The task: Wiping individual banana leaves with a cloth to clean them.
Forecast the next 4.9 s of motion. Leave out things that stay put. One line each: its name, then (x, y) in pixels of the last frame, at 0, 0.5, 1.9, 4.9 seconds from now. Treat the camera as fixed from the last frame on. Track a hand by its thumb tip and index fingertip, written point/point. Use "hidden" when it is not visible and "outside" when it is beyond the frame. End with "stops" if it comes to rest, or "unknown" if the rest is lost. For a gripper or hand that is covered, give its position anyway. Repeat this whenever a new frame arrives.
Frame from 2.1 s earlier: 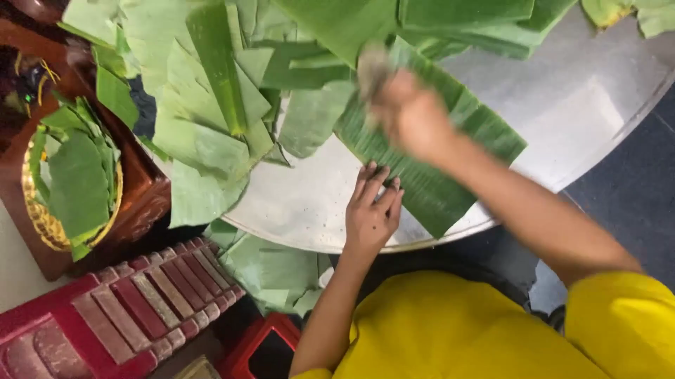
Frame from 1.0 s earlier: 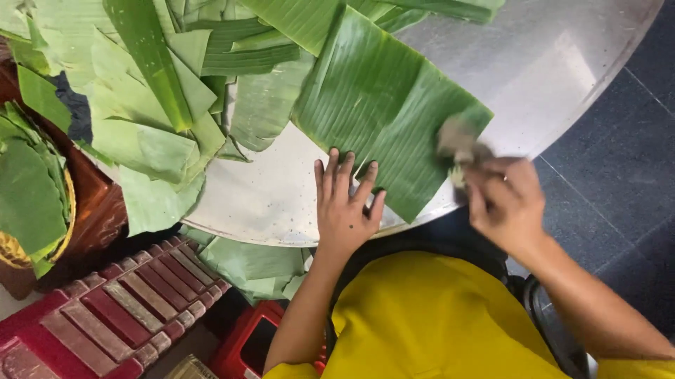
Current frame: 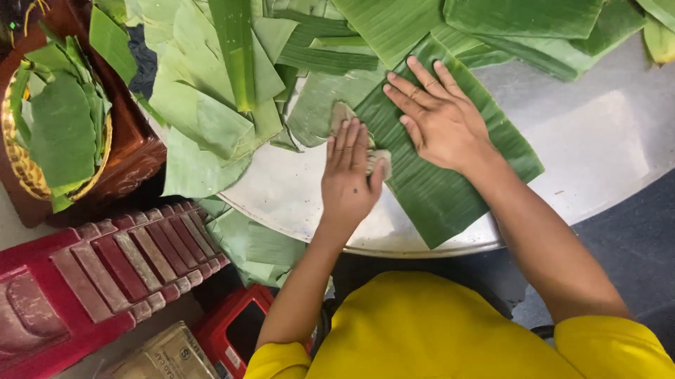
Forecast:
grey-green wiping cloth: (356, 137) (354, 155) (451, 75) (644, 142)
left hand: (383, 160)/(364, 128) (376, 184)/(370, 155) (464, 172)/(421, 97) (202, 258)/(193, 249)
right hand: (400, 119)/(386, 88) (401, 122)/(386, 87) (442, 81)/(445, 78) outside

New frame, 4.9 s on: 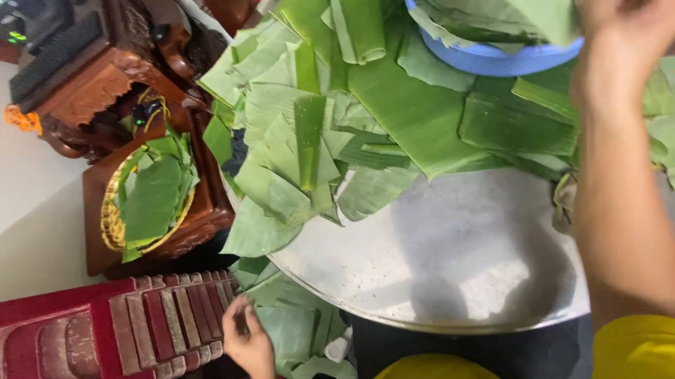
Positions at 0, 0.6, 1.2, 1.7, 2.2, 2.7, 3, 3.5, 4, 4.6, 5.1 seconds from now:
grey-green wiping cloth: (565, 203) (565, 203) (466, 244) (412, 268) (397, 232) (369, 238) (353, 245) (357, 247) (466, 287) (430, 210) (513, 175)
cut banana leaf piece: (546, 17) (406, 207) (422, 230) (420, 225) (421, 229) (444, 239) (444, 237) (449, 240) (443, 240) (447, 249) (444, 250)
left hand: (247, 308)/(241, 299) (361, 260)/(366, 233) (446, 317)/(456, 302) (431, 314)/(439, 296) (421, 309)/(429, 293) (390, 294)/(396, 280) (388, 292)/(394, 283) (364, 281)/(364, 282) (394, 286)/(392, 273) (421, 303)/(427, 295) (409, 292)/(415, 295)
right hand: (585, 12)/outside (499, 261)/(492, 244) (500, 259)/(504, 239) (437, 277)/(425, 259) (408, 254)/(405, 250) (395, 256)/(382, 246) (378, 269)/(370, 265) (398, 281)/(396, 283) (492, 326)/(481, 328) (432, 234)/(421, 223) (539, 196)/(526, 171)

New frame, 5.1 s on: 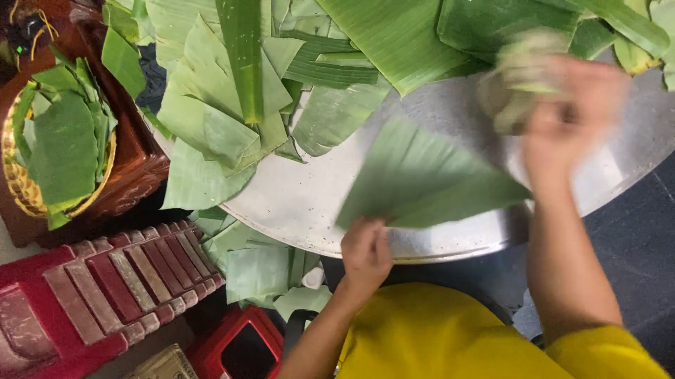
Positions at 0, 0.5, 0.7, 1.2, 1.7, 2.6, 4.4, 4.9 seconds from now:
grey-green wiping cloth: (519, 79) (442, 166) (412, 156) (424, 93) (452, 106) (366, 86) (550, 130) (550, 130)
cut banana leaf piece: (422, 181) (395, 123) (394, 126) (389, 126) (392, 157) (402, 165) (178, 308) (248, 267)
left hand: (385, 231)/(391, 232) (386, 204)/(356, 194) (397, 207)/(394, 203) (393, 209)/(393, 200) (388, 224)/(388, 215) (380, 227)/(377, 224) (144, 358)/(128, 367) (241, 280)/(211, 280)
right hand: (531, 106)/(520, 75) (485, 182)/(489, 167) (428, 173)/(416, 157) (419, 115)/(417, 136) (422, 170)/(419, 162) (366, 107)/(354, 116) unknown

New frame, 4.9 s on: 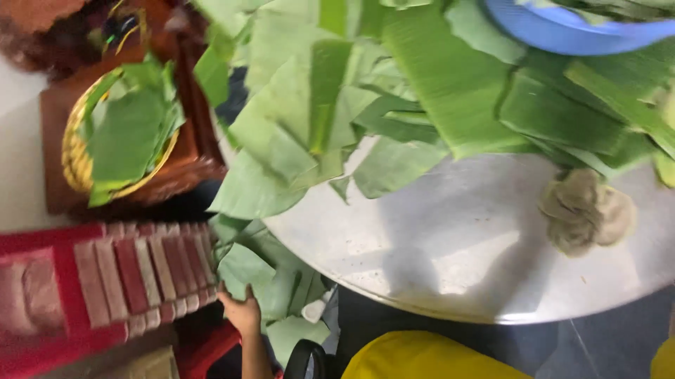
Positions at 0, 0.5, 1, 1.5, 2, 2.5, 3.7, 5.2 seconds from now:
grey-green wiping cloth: (583, 212) (571, 206) (560, 200) (441, 239) (434, 238) (389, 242) (437, 184) (382, 199)
large cut banana leaf piece: hidden hidden (446, 211) (479, 203) (481, 204) (482, 200) (490, 224) (478, 224)
left hand: (252, 285)/(223, 279) (303, 243)/(287, 227) (413, 274)/(411, 257) (435, 301)/(439, 294) (431, 293)/(443, 289) (429, 288)/(439, 288) (415, 275)/(427, 271) (372, 240)/(372, 216)

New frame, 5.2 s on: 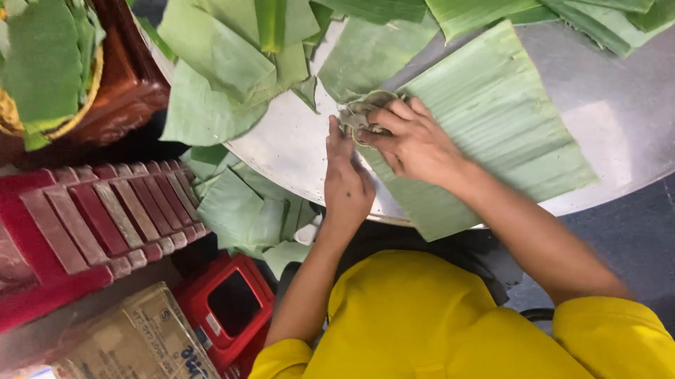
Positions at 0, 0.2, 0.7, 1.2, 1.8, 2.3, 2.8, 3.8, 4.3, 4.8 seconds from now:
grey-green wiping cloth: (364, 116) (370, 139) (478, 132) (530, 75) (412, 131) (479, 175) (498, 213) (610, 237) outside (568, 92)
large cut banana leaf piece: (477, 132) (472, 151) (491, 140) (504, 135) (508, 139) (517, 142) (523, 142) (514, 144) (533, 117) (470, 111)
left hand: (353, 163)/(350, 134) (354, 162)/(352, 133) (376, 184)/(390, 168) (395, 198)/(404, 190) (392, 196)/(401, 190) (399, 195)/(407, 190) (465, 227)/(466, 196) (493, 238)/(508, 196) (403, 149)/(380, 119) (442, 211)/(444, 201)
right hand: (369, 148)/(365, 140) (381, 168)/(377, 167) (450, 181)/(442, 167) (496, 111)/(492, 115) (405, 155)/(405, 157) (487, 190)/(485, 191) (493, 223)/(478, 220) (600, 250)/(599, 239) outside (538, 121)/(538, 108)

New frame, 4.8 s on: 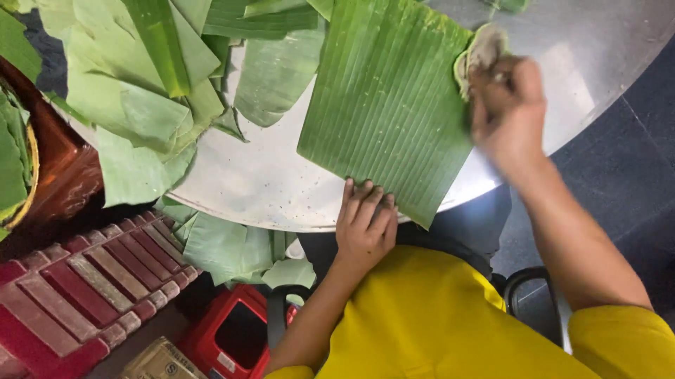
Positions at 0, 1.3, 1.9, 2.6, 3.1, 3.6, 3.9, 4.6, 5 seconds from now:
grey-green wiping cloth: (480, 61) (382, 101) (345, 172) (348, 185) (371, 176) (384, 159) (359, 125) (316, 36) (387, 51)
large cut banana leaf piece: (388, 105) (390, 100) (399, 105) (399, 105) (399, 105) (399, 105) (401, 105) (392, 100) (405, 102)
left hand: (394, 207)/(392, 197) (361, 187)/(360, 176) (359, 174)/(329, 170) (324, 172)/(307, 186) (349, 172)/(358, 147) (383, 188)/(385, 167) (358, 195)/(358, 180) (342, 191)/(344, 177) (351, 183)/(348, 180)
right hand: (461, 96)/(457, 83) (389, 109)/(402, 76) (384, 140)/(362, 84) (399, 204)/(396, 198) (399, 183)/(395, 186) (392, 161)/(366, 147) (368, 160)/(347, 150) (332, 50)/(329, 62) (387, 93)/(396, 94)

